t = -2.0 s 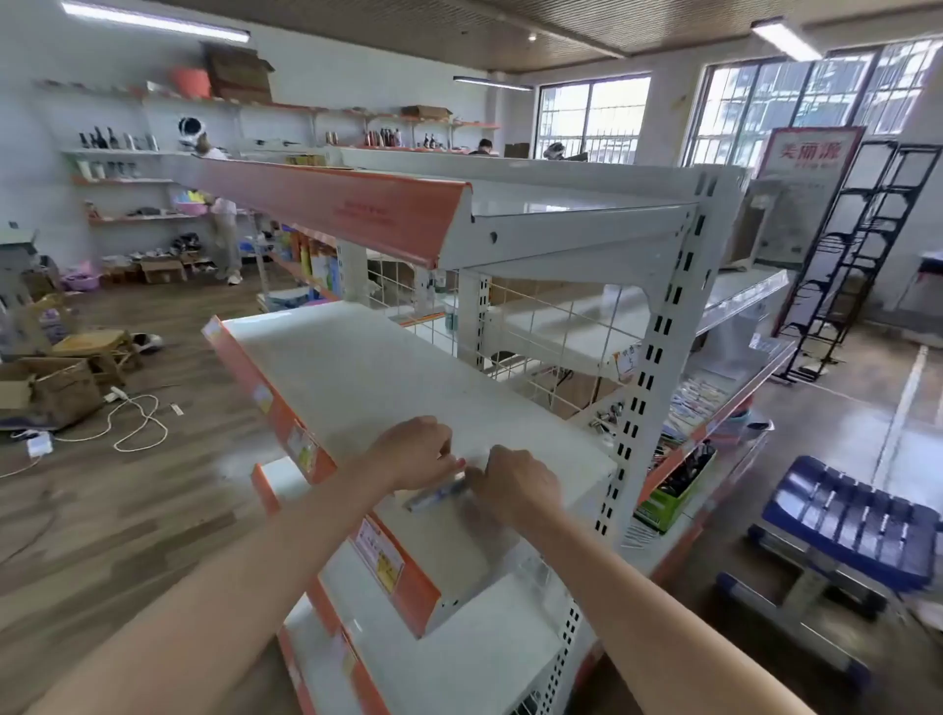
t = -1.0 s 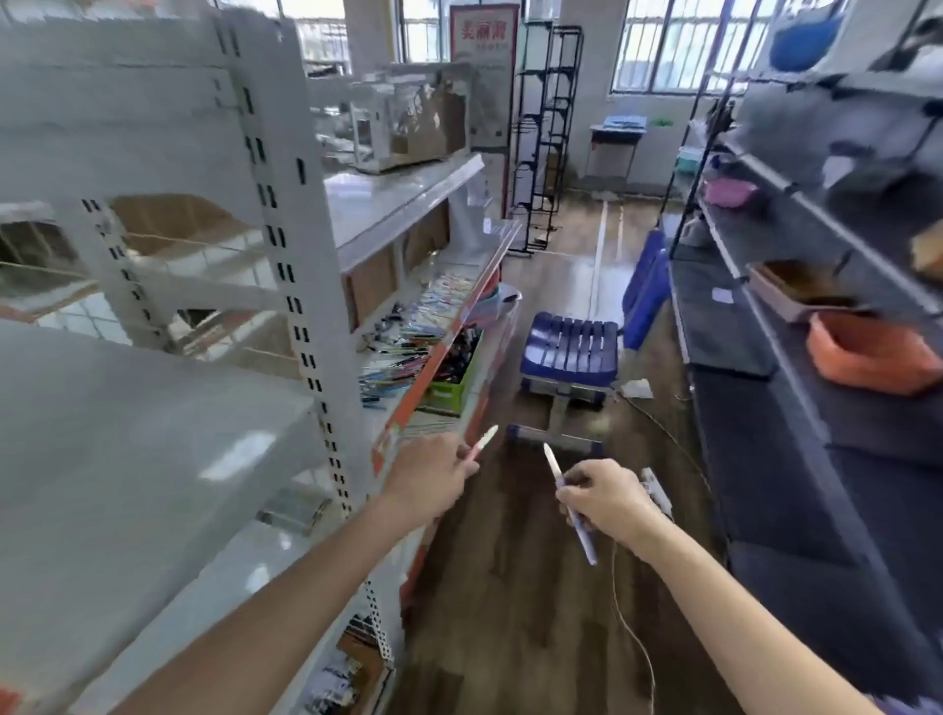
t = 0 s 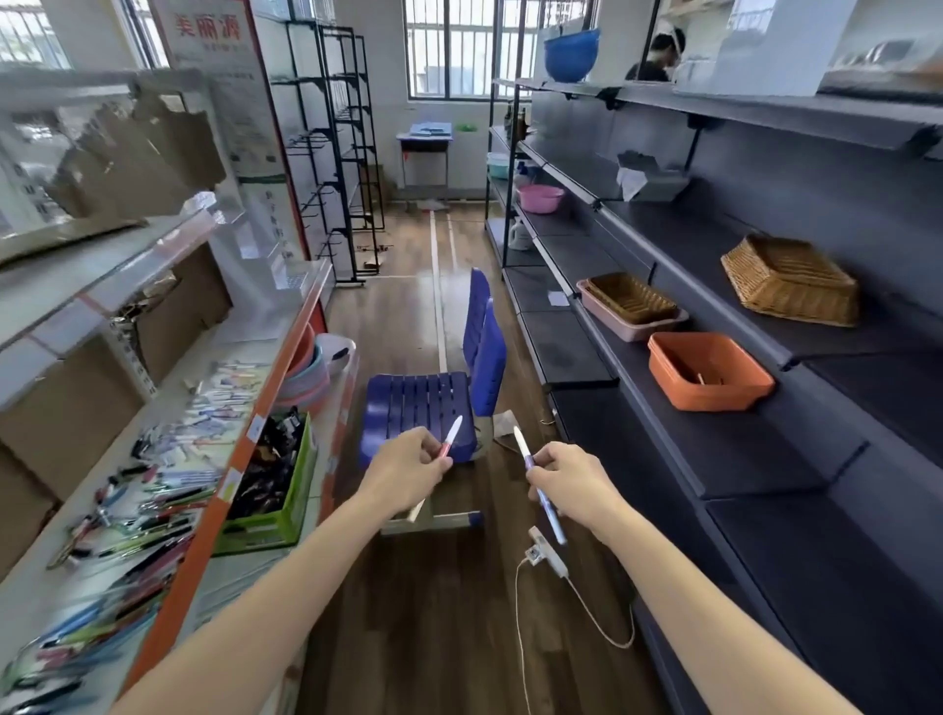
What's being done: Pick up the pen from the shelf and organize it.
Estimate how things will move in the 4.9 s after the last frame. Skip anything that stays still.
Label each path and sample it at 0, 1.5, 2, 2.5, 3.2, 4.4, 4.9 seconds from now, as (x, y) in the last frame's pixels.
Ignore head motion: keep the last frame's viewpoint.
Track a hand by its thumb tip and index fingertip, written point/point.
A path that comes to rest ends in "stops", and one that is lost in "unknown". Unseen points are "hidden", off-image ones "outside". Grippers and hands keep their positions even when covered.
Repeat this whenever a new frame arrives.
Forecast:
cream pen with pink grip: (439, 460) (352, 266) (333, 254) (296, 240) (227, 308) hidden hidden
lavender and white pen: (538, 484) (406, 271) (363, 253) (320, 236) (245, 308) hidden hidden
pile of assorted pens: (155, 509) (155, 509) (155, 509) (155, 509) (155, 509) (155, 509) (194, 441)
left hand: (450, 456)/(444, 454) (353, 267)/(349, 270) (333, 252)/(329, 260) (303, 237)/(299, 242) (228, 307)/(229, 314) (226, 395)/(217, 399) (187, 480)/(165, 502)
right hand: (526, 465)/(524, 466) (401, 266)/(404, 268) (359, 245)/(362, 251) (318, 234)/(320, 232) (243, 310)/(242, 306) (236, 368)/(226, 374) (215, 419)/(197, 427)

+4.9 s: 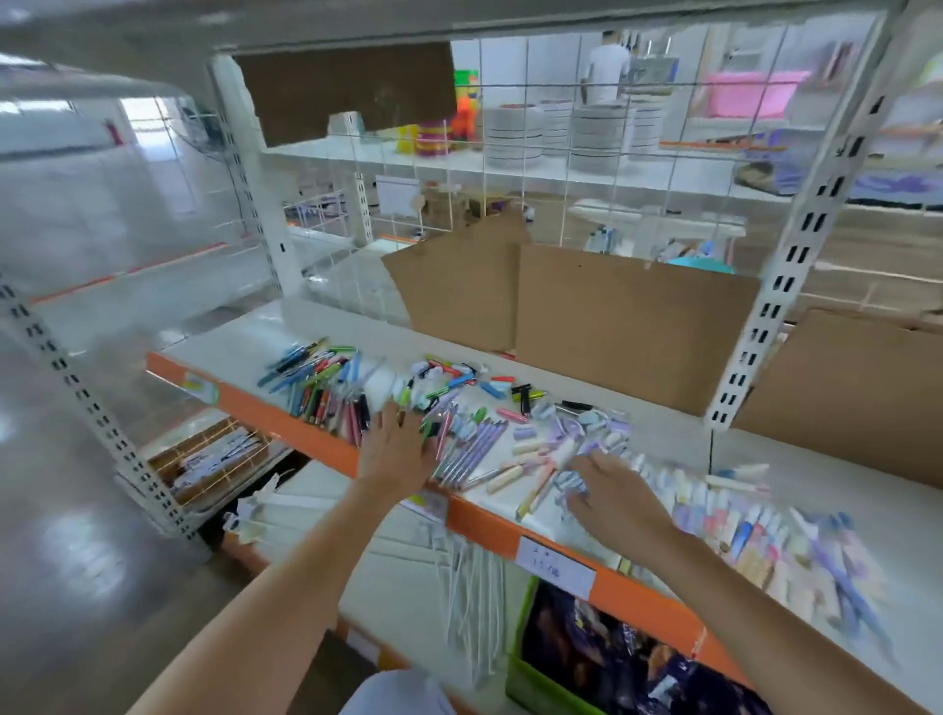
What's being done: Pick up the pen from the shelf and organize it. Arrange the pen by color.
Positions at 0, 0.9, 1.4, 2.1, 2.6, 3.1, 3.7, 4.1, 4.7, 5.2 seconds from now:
pile of assorted pens: (508, 442) (426, 402) (401, 408) (417, 405) (415, 410) (412, 408) (414, 402) (431, 405) (472, 425) (486, 423)
left hand: (432, 433)/(412, 411) (375, 395)/(360, 377) (312, 357)/(293, 347) (367, 384)/(373, 360) (319, 347)/(299, 333) (346, 352)/(352, 338) (344, 363)/(348, 354) (386, 384)/(375, 361) (437, 389)/(425, 377) (446, 391)/(445, 373)
right hand: (567, 480)/(562, 456) (422, 393)/(421, 387) (392, 373)/(395, 361) (399, 382)/(400, 376) (404, 346)/(411, 339) (415, 352)/(397, 350) (406, 356)/(395, 359) (428, 366)/(420, 363) (467, 382)/(472, 379) (478, 368)/(474, 371)

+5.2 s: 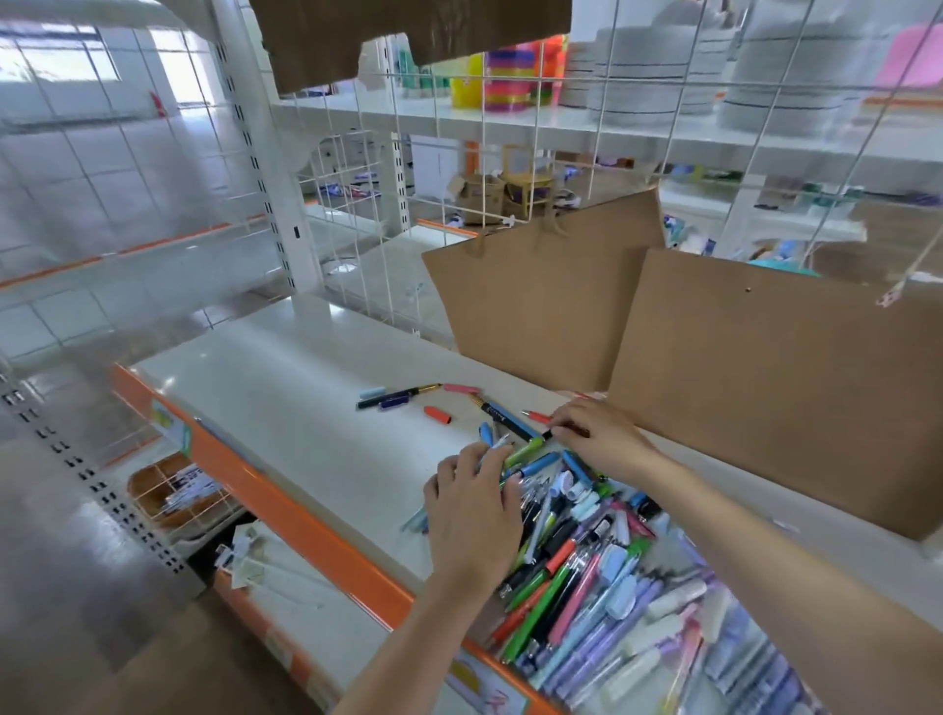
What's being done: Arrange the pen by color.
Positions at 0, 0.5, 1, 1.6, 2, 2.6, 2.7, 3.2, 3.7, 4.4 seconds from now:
pile of assorted pens: (597, 568) (559, 542) (565, 561) (628, 593) (656, 609) (699, 628) (700, 629) (681, 611) (680, 621) (693, 629)
left hand: (511, 467)/(509, 435) (423, 396)/(406, 370) (465, 435)/(481, 420) (567, 468)/(538, 445) (590, 494)/(566, 452) (610, 524)/(562, 473) (609, 521)/(581, 476) (585, 500)/(575, 482) (570, 491)/(580, 478) (582, 547)/(546, 495)
right hand: (553, 422)/(544, 424) (495, 396)/(496, 371) (492, 422)/(479, 415) (566, 450)/(567, 436) (625, 476)/(616, 465) (673, 502)/(658, 477) (683, 514)/(664, 495) (694, 463)/(697, 459) (715, 508)/(680, 508) (759, 564)/(730, 526)

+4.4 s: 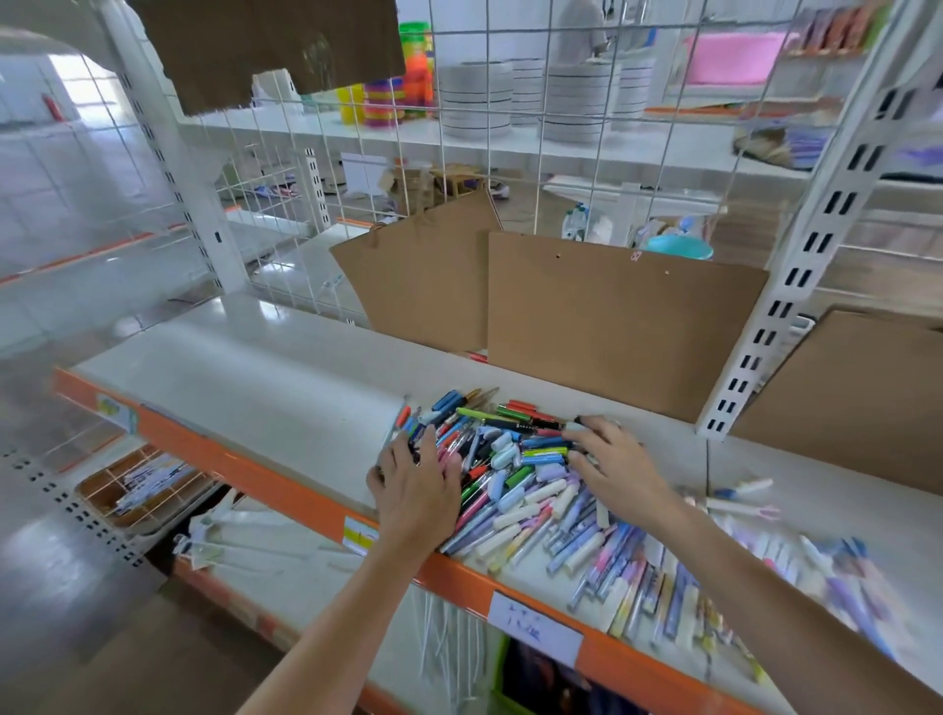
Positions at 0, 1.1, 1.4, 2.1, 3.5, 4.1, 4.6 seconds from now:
pile of assorted pens: (530, 494) (533, 492) (531, 490) (516, 482) (508, 486) (514, 492) (514, 495)
left hand: (451, 449)/(429, 421) (703, 583)/(654, 496) (647, 534)/(628, 482) (698, 602)/(651, 490) (582, 474)/(546, 428) (598, 523)/(570, 484) (628, 524)/(605, 504)
right hand: (570, 444)/(560, 426) (697, 510)/(679, 474) (815, 553)/(816, 517) (679, 505)/(661, 503) (678, 522)/(667, 514) (652, 562)/(643, 535) (780, 611)/(766, 585)

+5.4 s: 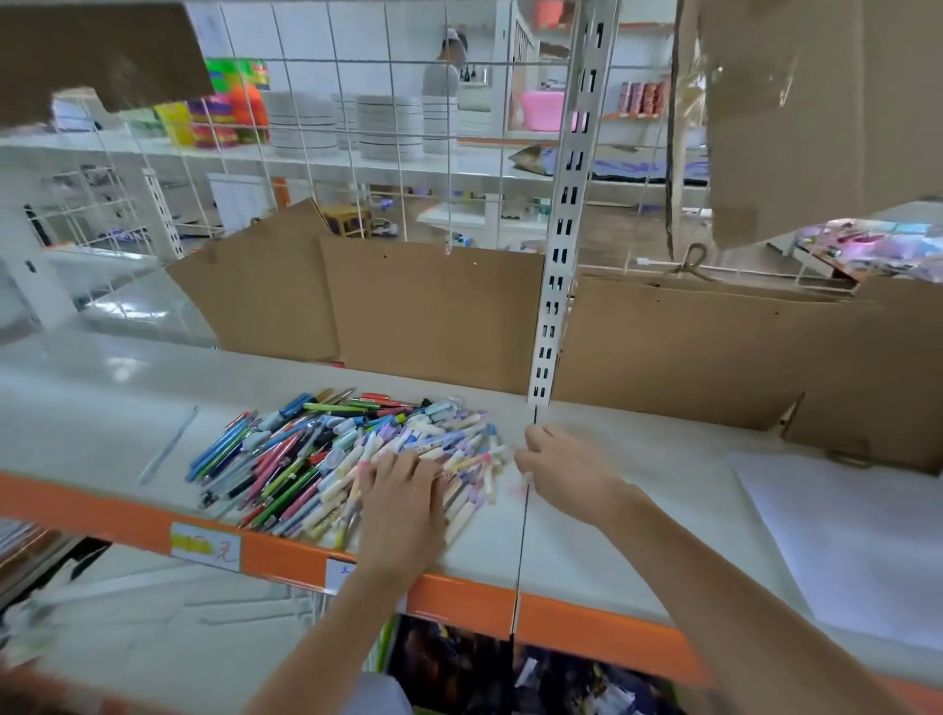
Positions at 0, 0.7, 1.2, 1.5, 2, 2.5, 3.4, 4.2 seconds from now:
pink and yellow pen: hidden (548, 533) (563, 515) (570, 520) (587, 489) (724, 492) (871, 539) (871, 539)
white pen cap with pink ears: hidden (663, 497) (677, 498) (656, 497) (637, 458) (768, 441) (844, 501) (844, 501)
left hand: (438, 473)/(438, 480) (545, 530)/(533, 517) (564, 518)/(550, 516) (564, 524)/(549, 527) (575, 481)/(577, 522) (684, 535)/(656, 535) (671, 540)/(668, 519) (462, 486)/(456, 476)
right hand: (541, 461)/(519, 455) (644, 504)/(639, 522) (657, 493)/(646, 497) (636, 500)/(625, 502) (611, 455)/(608, 478) (723, 464)/(719, 485) (723, 534)/(709, 512) (585, 525)/(571, 512)

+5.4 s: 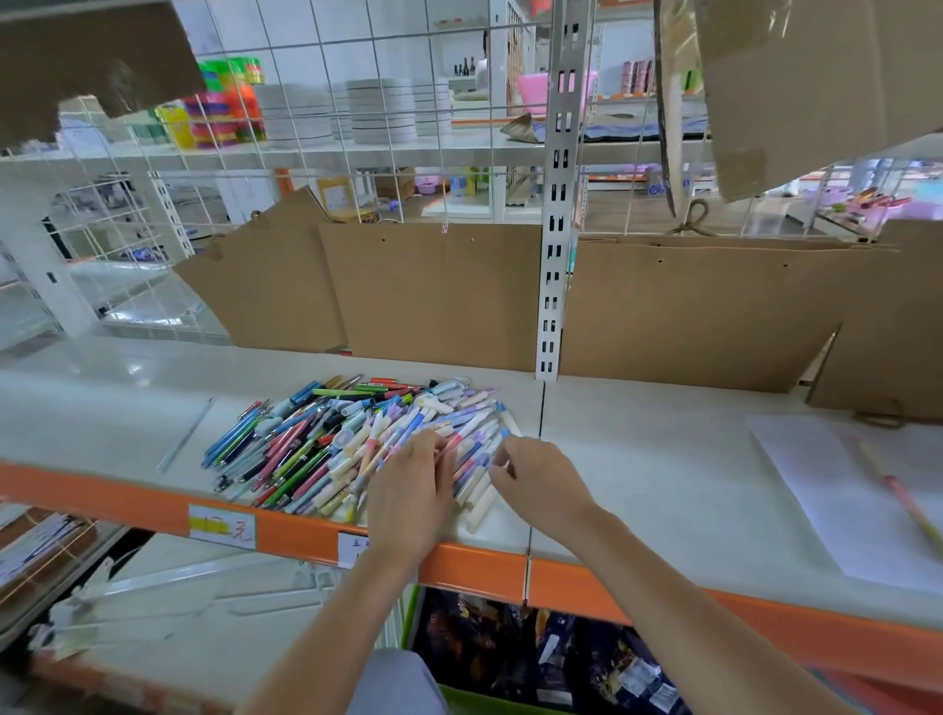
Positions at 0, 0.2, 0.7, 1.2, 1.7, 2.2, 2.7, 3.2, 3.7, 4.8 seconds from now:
pink and yellow pen: (454, 442) (449, 448) (453, 449) (564, 479) (571, 491) (622, 450) (744, 464) (791, 482) (837, 499) (837, 499)
white pen cap with pink ears: hidden hidden (504, 443) (660, 469) (660, 466) (666, 411) (791, 404) (798, 433) (805, 461) (805, 461)
white pen cap with purple ears: hidden hidden (597, 535) (597, 535) (597, 535) (597, 535) hidden hidden hidden (557, 478)
left hand: (451, 438)/(446, 448) (450, 440)/(445, 444) (451, 442)/(446, 445) (562, 472)/(554, 471) (568, 489)/(557, 494) (606, 442)/(617, 479) (662, 507)/(656, 489) (658, 492)/(661, 491) (487, 466)/(487, 455) (508, 457)/(499, 462)
right hand: (500, 459)/(500, 467) (489, 460)/(500, 454) (490, 453)/(498, 437) (647, 457)/(640, 478) (647, 459)/(633, 467) (635, 411)/(623, 437) (746, 426)/(746, 451) (810, 457)/(820, 451) (591, 502)/(576, 484) (568, 490)/(587, 496)

